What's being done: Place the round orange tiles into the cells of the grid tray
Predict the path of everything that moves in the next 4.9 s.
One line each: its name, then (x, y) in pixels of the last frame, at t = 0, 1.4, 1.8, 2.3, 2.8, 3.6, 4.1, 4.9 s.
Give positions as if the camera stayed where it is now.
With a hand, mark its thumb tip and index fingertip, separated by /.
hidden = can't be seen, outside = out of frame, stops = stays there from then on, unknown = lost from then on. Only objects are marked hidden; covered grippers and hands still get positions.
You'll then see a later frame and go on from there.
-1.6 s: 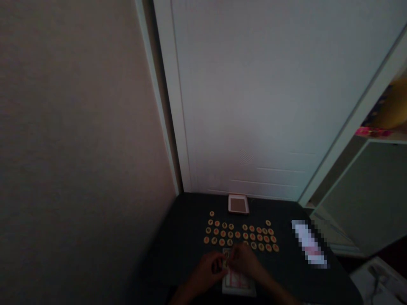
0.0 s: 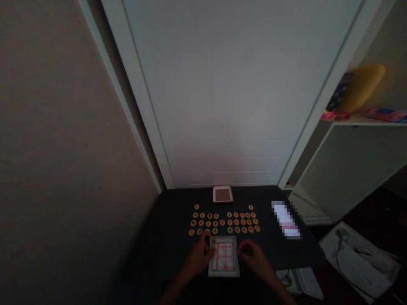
round orange tile: (195, 215) (195, 215) (195, 215) (195, 214) (192, 213) (179, 221) (180, 222) (181, 228)
left hand: (213, 247)/(211, 236) (200, 226)/(198, 218) (195, 214)/(195, 212) (198, 214)/(197, 214) (194, 213)/(193, 214) (178, 227)/(178, 216) (179, 228)/(183, 223) (181, 233)/(186, 227)

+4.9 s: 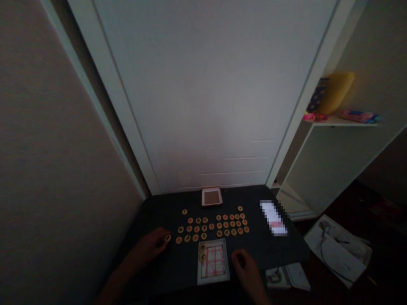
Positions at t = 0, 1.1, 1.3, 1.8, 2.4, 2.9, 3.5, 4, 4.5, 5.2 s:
round orange tile: (167, 237) (192, 226) (195, 218) (199, 217) (224, 240) (229, 248) (227, 247) (216, 244) (211, 245) (209, 247)
left hand: (167, 243)/(173, 236) (193, 230)/(196, 222) (197, 222)/(199, 213) (200, 221)/(202, 212) (225, 246)/(228, 237) (231, 256)/(233, 244) (205, 253)/(205, 239) (204, 259)/(202, 241) (205, 259)/(206, 242) (207, 256)/(207, 242)
right hand: (233, 255)/(231, 259) (233, 255)/(232, 259) (233, 255)/(232, 259) (234, 254)/(232, 258) (235, 248)/(230, 239) (233, 250)/(232, 248) (230, 249)/(228, 245) (215, 246)/(216, 243) (210, 245)/(210, 244) (213, 248)/(208, 245)

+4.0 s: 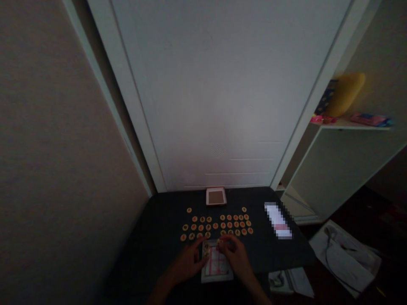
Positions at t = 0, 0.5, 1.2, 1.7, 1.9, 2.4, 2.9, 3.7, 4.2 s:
round orange tile: (220, 242) (216, 243) (213, 246) stops
left hand: (208, 257)/(206, 240) (209, 257)/(210, 241) (211, 254)/(211, 241) (210, 256)/(211, 241) (209, 258)/(210, 240) (209, 256)/(209, 239) (209, 255)/(210, 239) (208, 252)/(208, 237) (190, 228)/(192, 225)
right hand: (220, 245)/(221, 241) (215, 243)/(214, 243) (217, 247)/(212, 244) (216, 247)/(211, 246) (216, 246)/(212, 248) (223, 254)/(214, 249) (223, 257)/(213, 251) (226, 249)/(220, 242) (232, 275)/(232, 251)

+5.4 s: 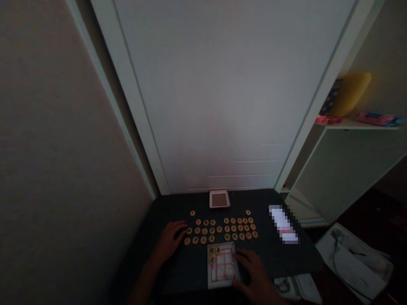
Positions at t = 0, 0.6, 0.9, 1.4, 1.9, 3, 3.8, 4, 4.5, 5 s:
round orange tile: (189, 230) (189, 231) (189, 229) (188, 227) (188, 226) (193, 223) (222, 244) (223, 245) (221, 243) (227, 222)
left hand: (186, 232)/(188, 227) (189, 233)/(191, 230) (190, 231)/(191, 230) (189, 229)/(189, 223) (190, 228)/(190, 223) (196, 225)/(196, 221) (225, 248)/(223, 245) (223, 248)/(223, 244) (219, 248)/(219, 243) (208, 251)/(209, 254)
right hand: (236, 286)/(234, 257) (236, 283)/(235, 255) (237, 281)/(236, 255) (238, 279)/(237, 255) (238, 277)/(237, 254) (239, 270)/(240, 249) (226, 256)/(223, 246) (225, 256)/(222, 244) (221, 251)/(219, 238) (228, 229)/(226, 219)

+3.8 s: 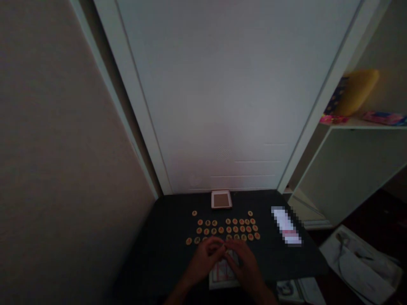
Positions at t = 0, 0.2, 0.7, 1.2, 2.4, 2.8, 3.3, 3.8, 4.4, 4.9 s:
round orange tile: (223, 245) (224, 246) (223, 244) (228, 223) (235, 234) (230, 242) (227, 249) stops
left hand: (226, 249)/(225, 246) (224, 249)/(224, 245) (220, 249)/(220, 244) (209, 252)/(210, 255) (213, 296)/(212, 248) outside/(213, 252) (210, 303)/(216, 254) (213, 301)/(218, 257) (217, 289)/(220, 260) (215, 302)/(221, 256)
right hand: (227, 257)/(224, 247) (227, 257)/(224, 245) (223, 252)/(221, 239) (229, 230)/(228, 220) (236, 232)/(234, 234) (229, 244)/(228, 239) (227, 254)/(224, 251) (227, 250)/(225, 252) (231, 255)/(225, 252) (228, 253)/(226, 254)

